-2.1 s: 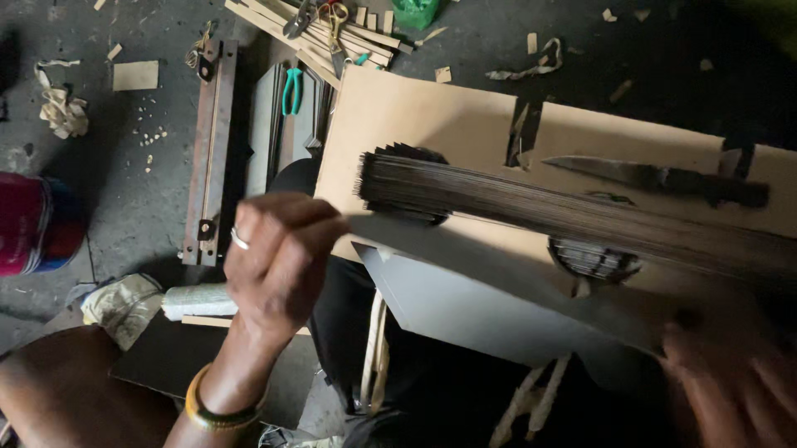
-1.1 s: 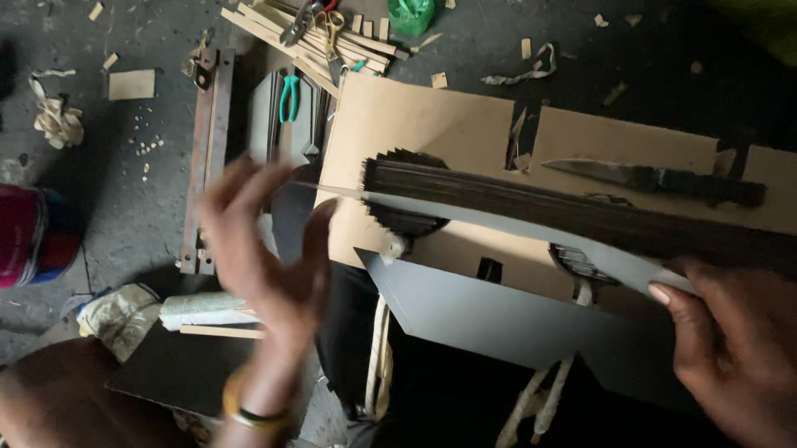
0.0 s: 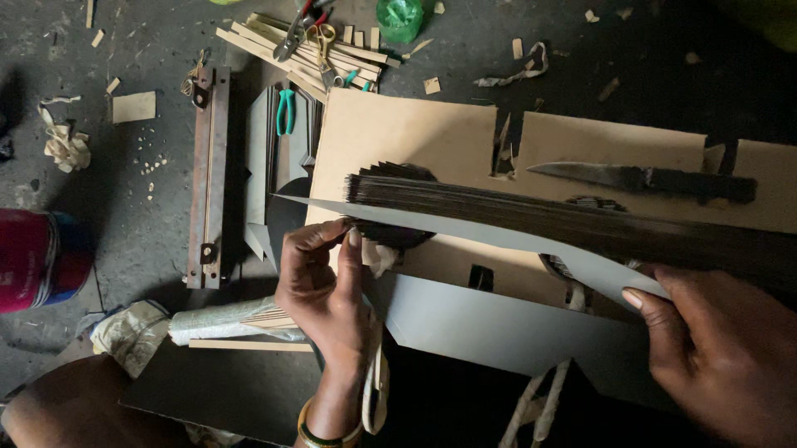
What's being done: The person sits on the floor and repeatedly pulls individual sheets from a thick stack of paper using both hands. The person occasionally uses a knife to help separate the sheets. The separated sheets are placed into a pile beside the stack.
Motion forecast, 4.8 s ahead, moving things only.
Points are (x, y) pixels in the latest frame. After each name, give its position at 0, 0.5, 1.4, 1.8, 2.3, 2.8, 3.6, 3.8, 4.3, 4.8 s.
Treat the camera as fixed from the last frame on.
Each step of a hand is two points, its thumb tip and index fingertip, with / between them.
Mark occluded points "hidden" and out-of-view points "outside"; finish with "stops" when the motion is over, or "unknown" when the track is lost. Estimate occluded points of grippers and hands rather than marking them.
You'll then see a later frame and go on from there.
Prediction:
grey metal lamination sheet: (560, 253) (568, 254) (578, 249) (561, 252) (564, 246) (578, 243) (567, 236) (569, 238) (564, 241) (576, 241)
left hand: (351, 235)/(341, 232) (353, 228)/(344, 234) (369, 224)/(346, 212) (380, 231)/(360, 226) (390, 222)/(376, 225) (386, 217)/(385, 217) (392, 233)/(404, 210) (390, 227)/(406, 209) (391, 229)/(399, 209) (395, 237)/(406, 212)
right hand: (636, 307)/(646, 279) (653, 327)/(656, 290) (657, 262)/(670, 244) (657, 265)/(690, 271) (669, 255)/(696, 269) (688, 268)/(692, 261) (708, 258)/(697, 257) (710, 261)/(694, 251) (677, 269)/(677, 262) (681, 277)/(673, 257)

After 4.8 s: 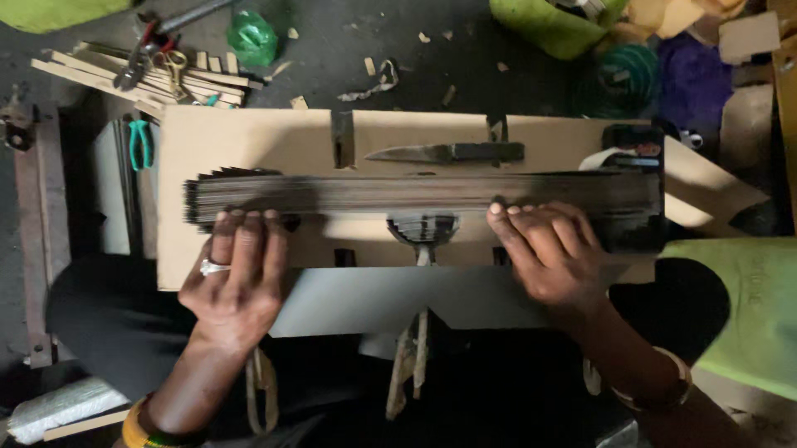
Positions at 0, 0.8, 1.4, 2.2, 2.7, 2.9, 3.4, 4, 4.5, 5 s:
left hand: (264, 239)/(271, 212) (403, 338)/(386, 262) (408, 333)/(387, 258) (401, 333)/(383, 248) (405, 339)/(383, 254) (403, 336)/(381, 252) (403, 338)/(383, 256) (403, 332)/(380, 258) stops
right hand: (503, 225)/(493, 209) (459, 319)/(466, 263) (452, 317)/(465, 261) (444, 324)/(465, 250) (448, 324)/(461, 255) (450, 322)/(460, 253) (441, 325)/(458, 255) (443, 328)/(456, 254) (443, 323)/(454, 271) (444, 322)/(456, 255)

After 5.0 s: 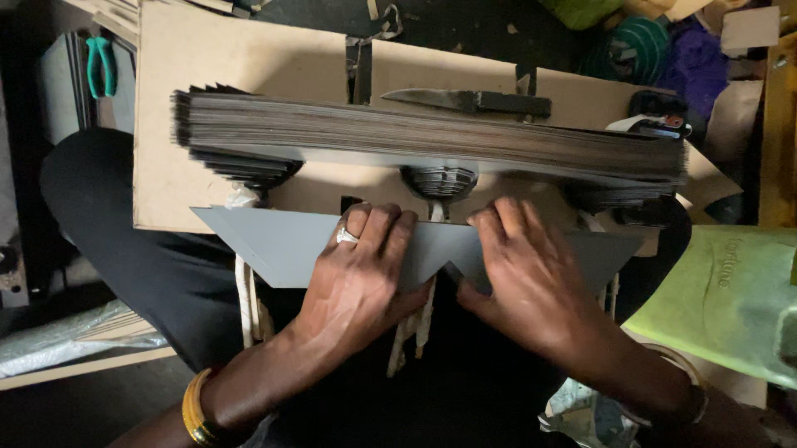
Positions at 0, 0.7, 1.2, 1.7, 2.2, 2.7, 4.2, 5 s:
grey metal lamination sheet: (446, 244) (435, 245) (438, 245) (451, 250) (438, 258) (459, 271) (509, 175) (516, 182)
left hand: (420, 294)/(405, 217) (415, 296)/(411, 214) (418, 289)/(415, 211) (426, 301)/(427, 209) (401, 287)/(411, 229) (368, 278)/(381, 256) (450, 193)/(477, 160) (487, 175)/(518, 154)
right hand: (461, 287)/(480, 219) (464, 283)/(477, 228) (460, 278)/(479, 232) (460, 293)/(478, 221) (463, 282)/(470, 234) (572, 290)/(559, 244) (750, 185)/(717, 179) (745, 173)/(713, 178)

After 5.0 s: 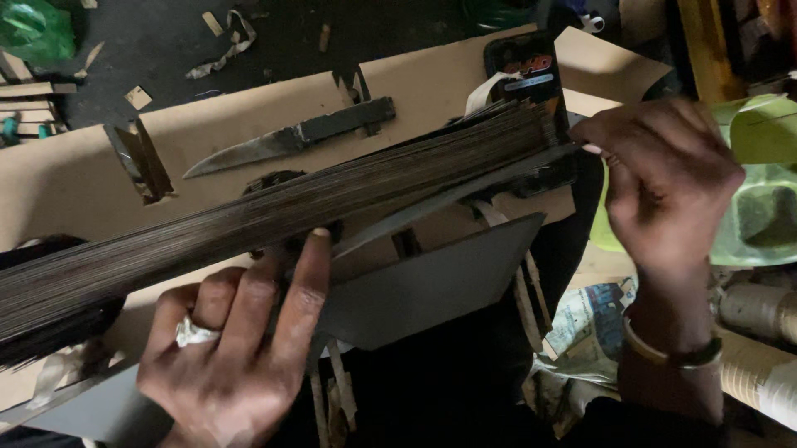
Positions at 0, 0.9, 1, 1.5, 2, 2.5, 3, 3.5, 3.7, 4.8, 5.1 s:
grey metal lamination sheet: (346, 244) (293, 241) (288, 240) (289, 252) (289, 248) (294, 246) (278, 250) (275, 250) (275, 249) hidden hidden
left hand: (296, 261)/(315, 229) (250, 276)/(250, 230) (240, 282)/(232, 242) (222, 291)/(213, 276) (226, 281)/(208, 279) (213, 299)/(212, 265) (99, 338)/(62, 325) (67, 345)/(62, 330) (62, 344)/(65, 325) (299, 381)/(252, 322) (322, 385)/(261, 311)
right hand: (608, 132)/(585, 138) (584, 157)/(566, 141) (589, 164)/(571, 152) (579, 178)/(571, 177) (579, 176)/(571, 181) (583, 179)/(568, 178) (542, 180)/(532, 186) (502, 177)/(507, 197) (500, 177)/(501, 196) (392, 326)/(392, 261) (362, 355)/(358, 275)

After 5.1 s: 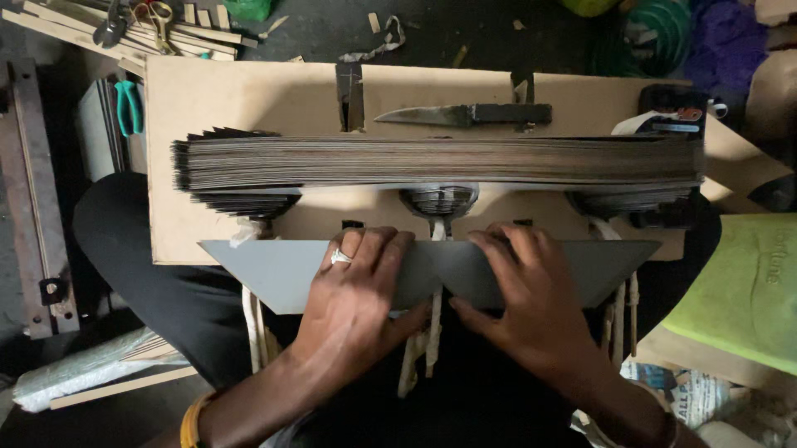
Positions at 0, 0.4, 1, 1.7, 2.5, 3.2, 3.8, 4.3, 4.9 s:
grey metal lamination sheet: (441, 264) (436, 258) (430, 286) (395, 237) (424, 204) (438, 193) (437, 196) stops
left hand: (421, 317)/(399, 235) (421, 310)/(399, 234) (402, 306)/(420, 253) (164, 233)/(163, 215) (170, 191)/(165, 190) (181, 220)/(181, 205) (282, 232)/(278, 208) (386, 217)/(389, 179) (323, 222)/(323, 189)
right hand: (457, 307)/(478, 238) (456, 303)/(474, 239) (472, 325)/(512, 260) (519, 268)/(528, 248) (529, 236)/(534, 220) (522, 207)/(533, 193) (517, 195)/(535, 196) (517, 203)/(525, 204) (533, 205)/(544, 192)

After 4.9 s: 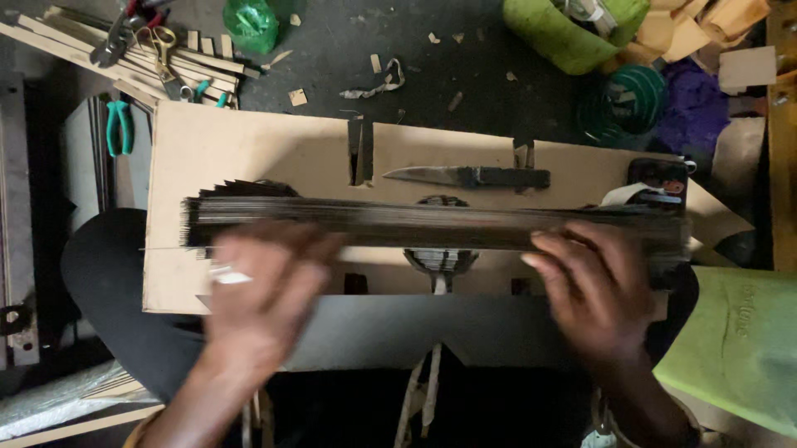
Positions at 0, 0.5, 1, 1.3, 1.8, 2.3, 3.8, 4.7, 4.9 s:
grey metal lamination sheet: (440, 320) (440, 320) (440, 320) (440, 320) (440, 320) (440, 309) (431, 333) (501, 250) (506, 244)
left hand: (320, 267)/(325, 236) (257, 259)/(268, 241) (281, 254)/(286, 233) (280, 248)/(289, 236) (267, 242)/(282, 238) (406, 345)/(409, 271) (388, 331)/(410, 304) (452, 270)/(480, 231) (471, 248)/(503, 225)
right hand: (531, 256)/(544, 245) (563, 248)/(564, 259) (566, 245)/(569, 262) (568, 241)/(571, 260) (563, 244)/(564, 254) (495, 323)/(509, 276) (506, 339)/(512, 306) (745, 251)/(711, 249) (740, 251)/(709, 248)

